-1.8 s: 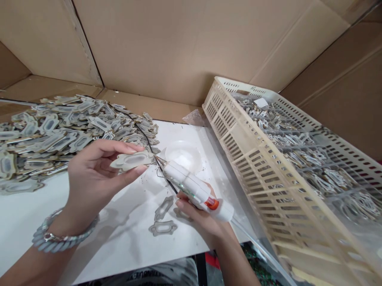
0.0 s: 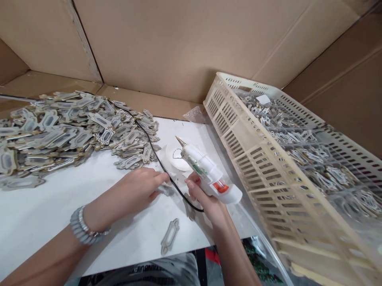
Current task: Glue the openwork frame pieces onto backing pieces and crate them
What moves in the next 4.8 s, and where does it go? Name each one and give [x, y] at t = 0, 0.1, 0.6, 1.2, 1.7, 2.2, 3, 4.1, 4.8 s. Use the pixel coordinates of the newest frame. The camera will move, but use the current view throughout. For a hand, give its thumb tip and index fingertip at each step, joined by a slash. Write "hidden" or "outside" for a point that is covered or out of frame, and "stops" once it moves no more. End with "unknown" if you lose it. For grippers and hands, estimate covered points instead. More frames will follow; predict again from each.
white hot glue gun: [206, 169] [207, 170] [185, 179] [182, 178] [181, 178] [182, 177] [209, 167] [207, 174] [194, 182]
grey openwork frame piece: [165, 188] [161, 176] [141, 159] [141, 158] [140, 158] [139, 158] [179, 183] [149, 156] [138, 153]
left hand: [152, 187]/[163, 185] [150, 178]/[159, 177] [145, 157]/[148, 160] [143, 157]/[147, 161] [142, 157]/[149, 160] [142, 157]/[150, 158] [176, 191]/[166, 178] [156, 162]/[154, 143] [148, 161]/[138, 144]
right hand: [186, 182]/[193, 193] [185, 182]/[193, 192] [175, 189]/[188, 199] [172, 189]/[186, 200] [173, 189]/[187, 200] [174, 187]/[188, 199] [183, 188]/[182, 173] [184, 193]/[182, 194] [174, 197]/[180, 202]

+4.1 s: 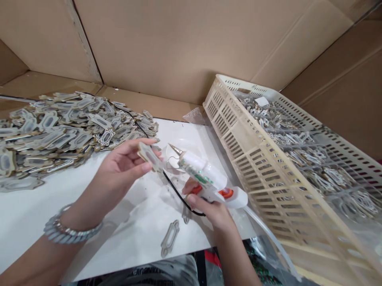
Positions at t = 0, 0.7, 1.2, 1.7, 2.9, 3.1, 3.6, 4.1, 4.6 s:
white hot glue gun: [207, 176] [194, 184] [194, 183] [194, 183] [206, 175] [211, 173] [210, 171] [210, 171] [206, 171]
grey openwork frame piece: [150, 157] [140, 155] [140, 156] [140, 157] [132, 138] hidden hidden hidden hidden
grey openwork frame piece: [170, 238] [170, 238] [170, 238] [170, 238] [170, 238] [170, 238] [170, 243] [136, 238] [137, 238]
left hand: [157, 164]/[155, 144] [149, 162]/[139, 146] [150, 163]/[143, 149] [149, 163]/[142, 147] [140, 146]/[136, 137] [154, 204]/[171, 204] [156, 236]/[186, 247] [147, 205]/[167, 194] [123, 238]/[140, 242]
right hand: [184, 195]/[182, 196] [174, 199]/[180, 204] [174, 198]/[186, 205] [174, 200]/[185, 203] [184, 188]/[190, 199] [187, 186]/[194, 199] [188, 184]/[194, 199] [188, 184]/[194, 199] [184, 184]/[189, 197]

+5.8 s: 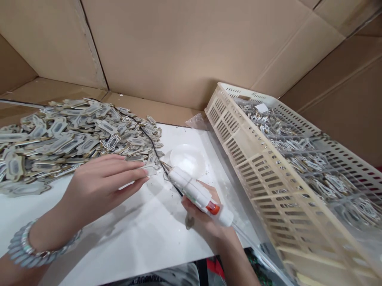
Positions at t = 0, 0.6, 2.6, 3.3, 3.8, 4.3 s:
white hot glue gun: [194, 191] [186, 199] [200, 188] [213, 184] [190, 200] [188, 198]
grey openwork frame piece: [145, 171] [138, 170] [171, 204] [163, 196] [137, 172] [137, 174]
left hand: [144, 177]/[144, 178] [138, 175]/[139, 176] [170, 210]/[159, 186] [162, 197]/[171, 182] [143, 176]/[137, 164] [141, 181]/[138, 172]
right hand: [180, 199]/[195, 206] [177, 206]/[193, 215] [174, 209]/[172, 195] [185, 202]/[181, 195] [173, 214]/[190, 214] [173, 212]/[191, 213]

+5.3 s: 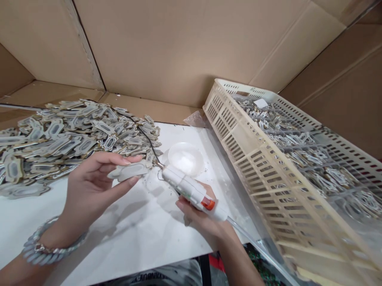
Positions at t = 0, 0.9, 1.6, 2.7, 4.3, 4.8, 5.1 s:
white hot glue gun: [189, 189] [209, 173] [210, 172] [181, 193] [197, 181] [193, 186] [192, 188]
grey openwork frame piece: [187, 220] [187, 220] [186, 217] [131, 172] [168, 196] [174, 205] [173, 212]
left hand: [138, 175]/[127, 167] [169, 203]/[177, 211] [181, 214]/[181, 212] [135, 171]/[133, 166] [162, 198]/[167, 191] [167, 187]/[173, 196] [164, 203]/[172, 199]
right hand: [174, 201]/[189, 206] [189, 184]/[198, 196] [190, 182]/[201, 197] [173, 201]/[189, 209] [173, 200]/[180, 195] [167, 207]/[170, 199] unknown

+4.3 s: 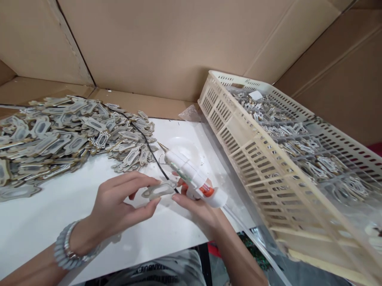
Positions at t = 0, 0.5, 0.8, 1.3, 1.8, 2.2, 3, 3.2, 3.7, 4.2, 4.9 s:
white hot glue gun: [192, 175] [188, 179] [186, 182] [184, 186] [178, 191] [179, 191] [180, 189] [181, 187] [172, 182] [154, 183] [157, 178]
grey openwork frame piece: [160, 190] [165, 198] [164, 206] [125, 159] [122, 163] [122, 165] [117, 163] [114, 162] [117, 162] [111, 167] [123, 189]
left hand: [156, 193]/[161, 185] [161, 182]/[168, 191] [158, 197]/[167, 194] [135, 167]/[124, 153] [139, 173]/[121, 158] [135, 174]/[122, 160] [134, 171]/[118, 156] [134, 172]/[116, 156] [119, 165]/[128, 152] [114, 165]/[128, 161] [130, 183]/[144, 186]
right hand: [168, 194]/[175, 189] [162, 202]/[165, 194] unknown

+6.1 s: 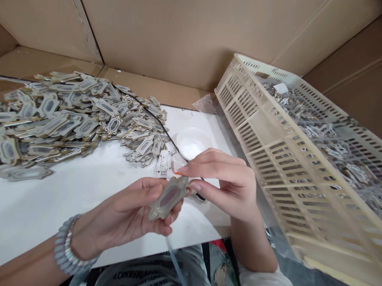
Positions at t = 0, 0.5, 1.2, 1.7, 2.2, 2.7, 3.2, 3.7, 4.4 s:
grey openwork frame piece: [169, 198] [170, 197] [170, 198] [171, 198] [171, 198] [171, 186] [172, 183] stops
left hand: [164, 191]/[179, 191] [164, 191]/[181, 194] [164, 191]/[180, 195] [165, 190]/[181, 197] [167, 189]/[181, 195] [168, 183]/[180, 183] [171, 183]/[179, 178] [174, 182]/[180, 177] [174, 177]/[180, 173]
right hand: [188, 183]/[174, 182] [188, 186]/[180, 182] [188, 182]/[179, 182] [188, 189]/[181, 182] [188, 182]/[182, 183] [189, 171]/[180, 174] [192, 170]/[183, 177] [190, 168]/[186, 177] [192, 168]/[188, 182]

